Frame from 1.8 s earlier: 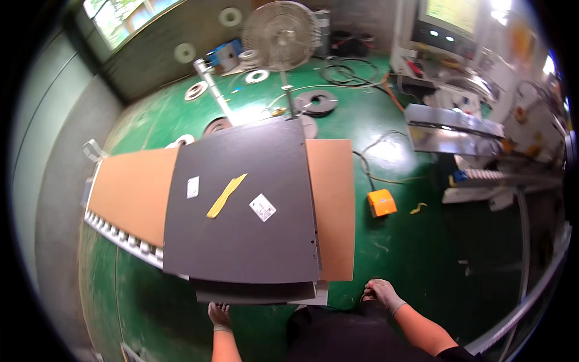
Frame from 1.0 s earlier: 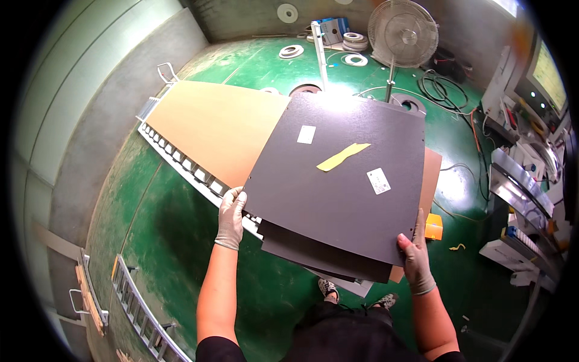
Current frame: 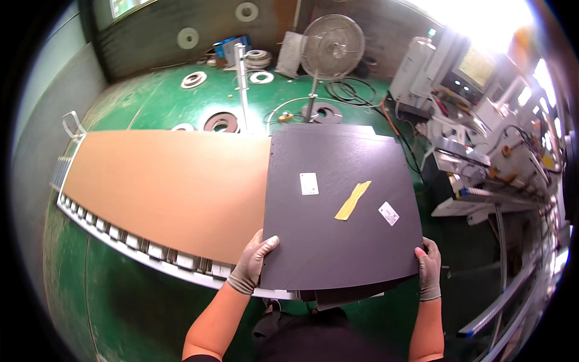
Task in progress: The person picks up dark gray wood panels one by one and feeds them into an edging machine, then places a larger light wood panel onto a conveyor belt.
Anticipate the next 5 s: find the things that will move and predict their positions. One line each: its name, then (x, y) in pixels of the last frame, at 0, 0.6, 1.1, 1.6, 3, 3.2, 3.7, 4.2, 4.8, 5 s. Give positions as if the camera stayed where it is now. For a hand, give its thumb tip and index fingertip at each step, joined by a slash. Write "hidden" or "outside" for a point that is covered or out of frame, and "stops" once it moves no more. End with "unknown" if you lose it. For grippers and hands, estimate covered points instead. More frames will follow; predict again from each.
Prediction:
dark gray panels with yellow tape: (342, 210) (313, 258) (276, 255) (189, 246) (209, 208) stops
dark gray panel with corner label: hidden (347, 165) (347, 165) (347, 165) (347, 165) (365, 229) (409, 254) (439, 248) (474, 229) (468, 203)
left hand: (274, 237)/(279, 228) (221, 258)/(235, 255) (193, 247)/(206, 245) (134, 258)/(143, 254) (298, 291)/(304, 297) (288, 277)/(291, 291) (333, 319)/(326, 329) (391, 290)/(389, 280) (411, 282)/(409, 273) (428, 251)/(426, 244)
right hand: (416, 250)/(418, 239) (382, 310)/(385, 297) (337, 322)/(341, 308) (239, 286)/(248, 280) (314, 337)/(315, 334) (331, 345)/(332, 342) (394, 299)/(386, 285) (440, 282)/(432, 277) (471, 250)/(464, 252) (473, 228)/(467, 231)

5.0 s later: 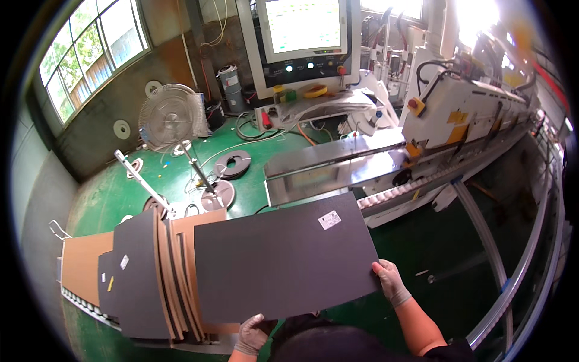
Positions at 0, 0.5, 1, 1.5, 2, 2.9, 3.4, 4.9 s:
dark gray panel with corner label: (285, 258) (315, 217) (350, 196) (379, 191) (408, 188) hidden hidden hidden
dark gray panel with white label: (136, 276) (136, 276) (136, 276) (136, 276) (136, 276) (136, 276) (136, 276) (242, 232)
left hand: (260, 317)/(267, 306) (298, 259)/(303, 255) (340, 251)/(343, 258) (319, 204)/(304, 189) (321, 212)/(302, 193) (327, 225)/(319, 216) (178, 352)/(184, 347) (240, 271)/(239, 260)
right hand: (373, 263)/(368, 268) (392, 220)/(381, 223) (362, 234)/(350, 247) (411, 210)/(403, 220) (418, 205)/(420, 206) (389, 196)/(390, 194) (349, 206)/(353, 207) (305, 230)/(301, 233)

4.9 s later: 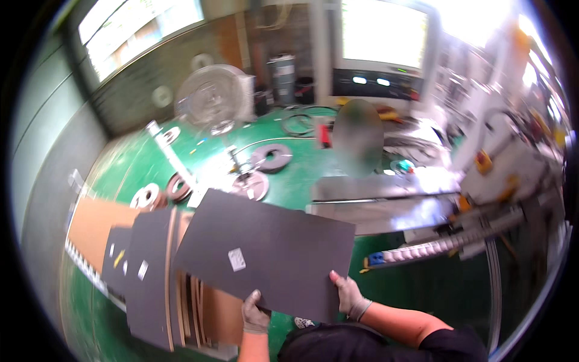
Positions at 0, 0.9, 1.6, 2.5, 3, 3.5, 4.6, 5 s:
dark gray panel with white label: (267, 253) (394, 240) (462, 219) (488, 209) (487, 218) hidden hidden hidden
narrow dark gray panel: (149, 276) (149, 276) (149, 276) (149, 276) (149, 276) (149, 276) (199, 294) (264, 268)
left hand: (255, 295)/(256, 281) (282, 283)/(297, 276) (382, 285)/(380, 296) (326, 313)/(315, 312) (269, 330)/(267, 335) (166, 353)/(174, 350) (198, 321)/(208, 307) (207, 275)/(214, 267)
right hand: (333, 270)/(327, 269) (385, 283)/(391, 270) (431, 275)/(437, 255) (449, 253)/(451, 249) (466, 240)/(468, 241) (361, 257)/(368, 260) (287, 275)/(279, 275) (358, 240)/(344, 242)

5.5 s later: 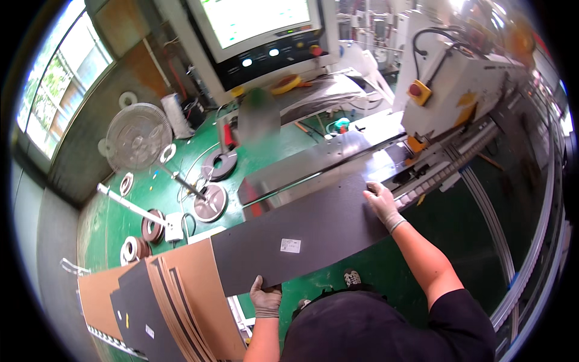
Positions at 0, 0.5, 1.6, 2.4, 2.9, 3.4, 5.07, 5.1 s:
narrow dark gray panel: (299, 235) (356, 182) (413, 157) (448, 131) hidden hidden hidden hidden
dark gray panel with white label: (145, 312) (145, 312) hidden hidden (147, 336) (152, 347) (352, 234) (352, 232)
left hand: (256, 276)/(260, 269) (258, 256)/(266, 248) (323, 213)/(321, 217) (305, 253)/(301, 246) outside (237, 353)/(245, 345) (244, 291)/(255, 281) (242, 293)/(255, 281)
right hand: (364, 194)/(366, 185) (350, 235)/(348, 215) (413, 165)/(415, 165) (379, 189)/(383, 186) (357, 222)/(364, 223) (250, 330)/(248, 322) (342, 265)/(346, 257) (341, 265)/(345, 258)

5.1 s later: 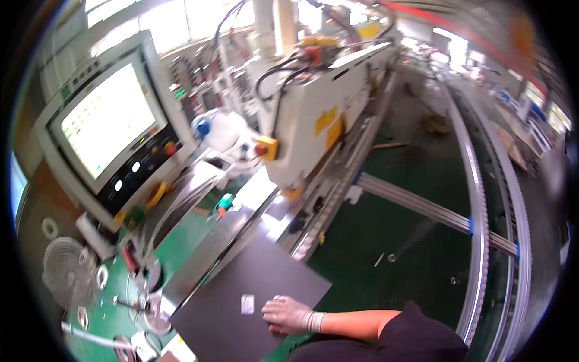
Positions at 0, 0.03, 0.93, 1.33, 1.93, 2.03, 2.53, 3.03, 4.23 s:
dark gray panel with white label: (249, 303) (248, 302) (273, 255) (288, 238) (319, 200) (322, 197) hidden hidden hidden
left hand: outside outside (258, 344)/(269, 335) (299, 302)/(311, 301) outside outside outside unknown
right hand: (275, 322)/(274, 315) (274, 322)/(274, 316) (304, 297)/(295, 278) (323, 237)/(322, 225) (322, 240)/(320, 236) (330, 229)/(327, 225) (288, 253)/(290, 250) (255, 304)/(261, 297) outside

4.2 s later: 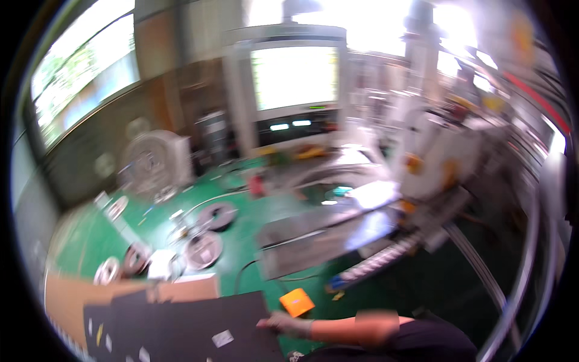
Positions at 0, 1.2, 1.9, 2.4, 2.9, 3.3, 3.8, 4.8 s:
dark gray panel with white label: (213, 330) (322, 273) (361, 248) (395, 231) (421, 211) (437, 203) hidden hidden
dark gray panel with purple sticker: hidden (230, 286) (230, 286) (230, 286) (230, 286) (230, 286) (230, 286) outside
left hand: (210, 357)/(220, 349) (240, 312)/(249, 305) (289, 280)/(294, 288) (345, 262)/(341, 274) (356, 290)/(342, 287) (360, 281)/(344, 281) (227, 350)/(225, 351) outside
right hand: (258, 320)/(258, 322) (347, 296)/(349, 285) (387, 256)/(387, 252) (419, 237)/(419, 227) (410, 241)/(410, 239) (416, 230)/(417, 230) (358, 264)/(364, 267) (249, 349)/(245, 349)

